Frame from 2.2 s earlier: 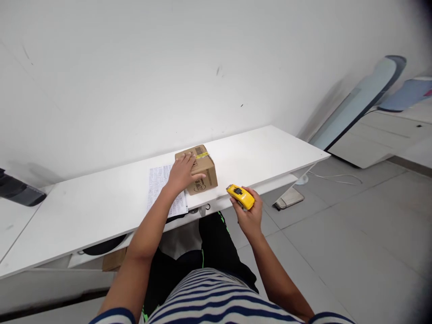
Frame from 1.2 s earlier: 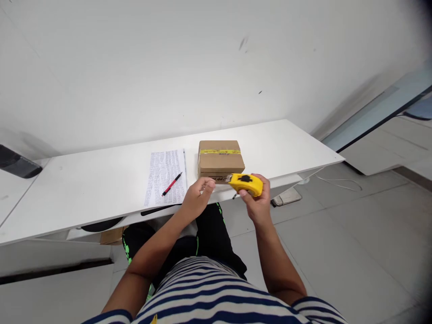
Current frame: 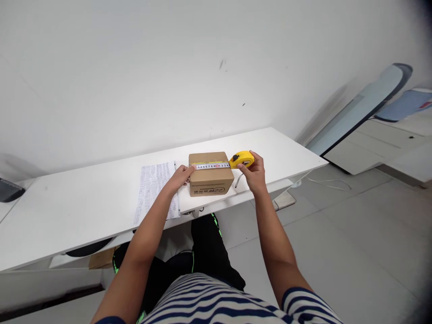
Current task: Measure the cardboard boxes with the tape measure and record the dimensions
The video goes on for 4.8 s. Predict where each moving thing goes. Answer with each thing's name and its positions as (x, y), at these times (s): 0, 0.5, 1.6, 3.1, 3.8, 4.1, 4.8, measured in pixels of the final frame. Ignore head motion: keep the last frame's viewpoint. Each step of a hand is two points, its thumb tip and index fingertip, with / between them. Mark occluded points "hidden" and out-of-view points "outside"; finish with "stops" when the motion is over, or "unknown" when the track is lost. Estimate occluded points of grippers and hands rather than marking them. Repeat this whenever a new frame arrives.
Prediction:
yellow tape measure: (242, 160) (242, 160) (243, 160) (147, 186) (147, 186) (152, 184) (148, 184)
red and black pen: hidden hidden hidden (159, 192) (170, 200) (182, 197) (191, 198)
left hand: (196, 165)/(189, 172) (195, 165)/(190, 173) (191, 164)/(188, 173) (154, 188)/(141, 180) (152, 188)/(142, 183) (157, 192)/(146, 180) (175, 203)/(180, 194)
right hand: (237, 164)/(248, 151) (238, 166)/(249, 152) (239, 165)/(251, 151) (171, 190)/(165, 186) (176, 193)/(173, 187) (182, 198)/(183, 195) (179, 204)/(181, 206)

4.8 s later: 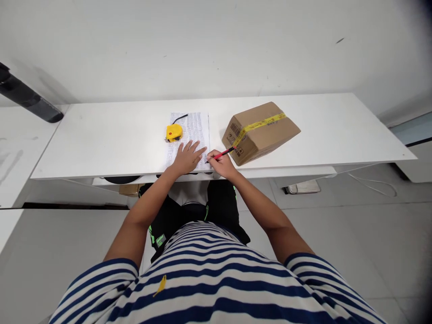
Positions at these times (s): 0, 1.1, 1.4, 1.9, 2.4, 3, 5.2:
red and black pen: (221, 155) (222, 150) (222, 150) (222, 148) (222, 150) (224, 147) (209, 143)

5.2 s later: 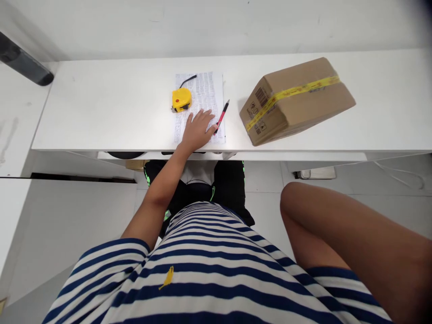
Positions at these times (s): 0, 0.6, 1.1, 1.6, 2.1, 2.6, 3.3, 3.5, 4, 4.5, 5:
cardboard box with yellow tape: (296, 101) (296, 101) (296, 101) (296, 101) (296, 101) (296, 101) (307, 87) (300, 99) (296, 101) stops
yellow tape measure: (181, 100) (181, 100) (181, 100) (181, 100) (178, 99) (179, 92) (360, 145) (350, 135) (326, 127) (342, 118) (366, 105)
red and black pen: (221, 117) (221, 117) (220, 119) (231, 117) (218, 109) (266, 90) (266, 90) (266, 90) (222, 118) (214, 106) (214, 106)
left hand: (216, 125)/(216, 116) (217, 126)/(217, 115) (215, 129)/(215, 123) (219, 132)/(219, 132) (195, 117)/(183, 100) (187, 97)/(182, 90) (297, 125)/(303, 89) (281, 127)/(294, 96) (214, 120)/(217, 120) (256, 108)/(250, 118) (282, 106)/(262, 120)

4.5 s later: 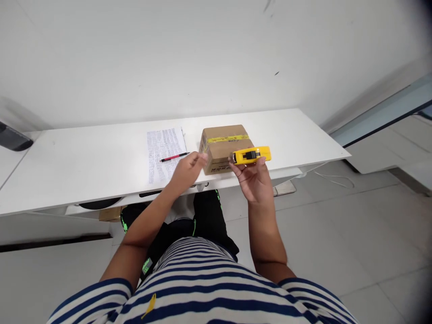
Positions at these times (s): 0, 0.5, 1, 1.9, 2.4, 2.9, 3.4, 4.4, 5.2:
yellow tape measure: (252, 156) (261, 148) (266, 129) (245, 167) (241, 163) (183, 180) (136, 166) (147, 163) (149, 162)
red and black pen: (174, 157) (174, 157) (174, 157) (174, 157) (174, 157) (174, 157) (172, 162) (199, 167) (196, 166)
left hand: (203, 155)/(204, 161) (214, 154)/(207, 162) (211, 139)/(201, 147) (224, 120)/(217, 129) (226, 111)/(222, 121) (171, 169)/(176, 176) (139, 156)/(130, 162) (157, 164)/(138, 165) (188, 187)/(188, 181)
right hand: (260, 157)/(248, 148) (264, 147)/(261, 141) (260, 128)/(265, 129) (233, 171)/(251, 165) (230, 164)/(248, 159) (185, 184)/(185, 172) (186, 160)/(183, 146) (186, 166)/(190, 174) (186, 166)/(194, 175)

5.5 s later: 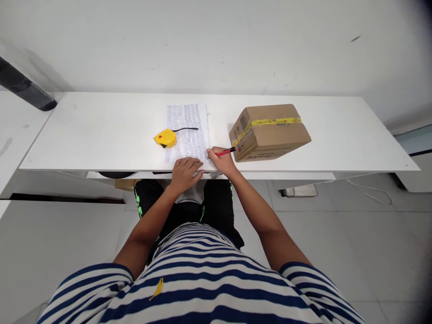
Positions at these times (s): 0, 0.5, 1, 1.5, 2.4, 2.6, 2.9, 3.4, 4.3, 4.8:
yellow tape measure: (165, 139) (165, 139) (165, 139) (165, 139) (164, 139) (162, 138) (179, 142) (297, 150) (327, 108) (272, 158)
red and black pen: (223, 152) (225, 151) (226, 152) (227, 153) (206, 151) (196, 136) stops
left hand: (203, 171)/(204, 165) (203, 171)/(204, 166) (203, 171)/(204, 165) (203, 170)/(203, 165) (170, 149)/(155, 133) (166, 145)/(154, 137) (180, 151)/(166, 136) (275, 159)/(267, 152) (244, 116)/(233, 127) (280, 72)/(268, 77)
right hand: (206, 148)/(211, 160) (207, 147)/(211, 159) (207, 148)/(212, 159) (209, 148)/(215, 159) (208, 149)/(210, 132) (206, 148)/(214, 129) (200, 159)/(208, 130) (299, 152)/(301, 133) (332, 104)/(328, 99) (260, 164)/(279, 156)

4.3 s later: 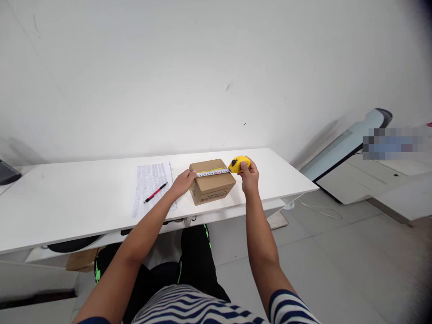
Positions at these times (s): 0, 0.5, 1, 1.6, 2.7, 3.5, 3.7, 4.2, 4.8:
yellow tape measure: (240, 165) (219, 201) (225, 189) (232, 216) (210, 205) (232, 168) (232, 168) (223, 213) (130, 223)
left hand: (196, 173)/(192, 181) (210, 147)/(204, 150) (215, 158)/(204, 162) (232, 197)/(216, 202) (182, 198)/(187, 197) (190, 173)/(182, 179) (193, 175)/(184, 180) (171, 194)/(165, 205) (117, 225)/(133, 219)
right hand: (243, 162)/(244, 158) (211, 207)/(225, 198) (218, 193)/(224, 190) (220, 216)/(231, 210) (215, 211)/(219, 192) (234, 163)/(236, 159) (233, 164)/(234, 161) (220, 207)/(233, 195) (140, 235)/(142, 209)

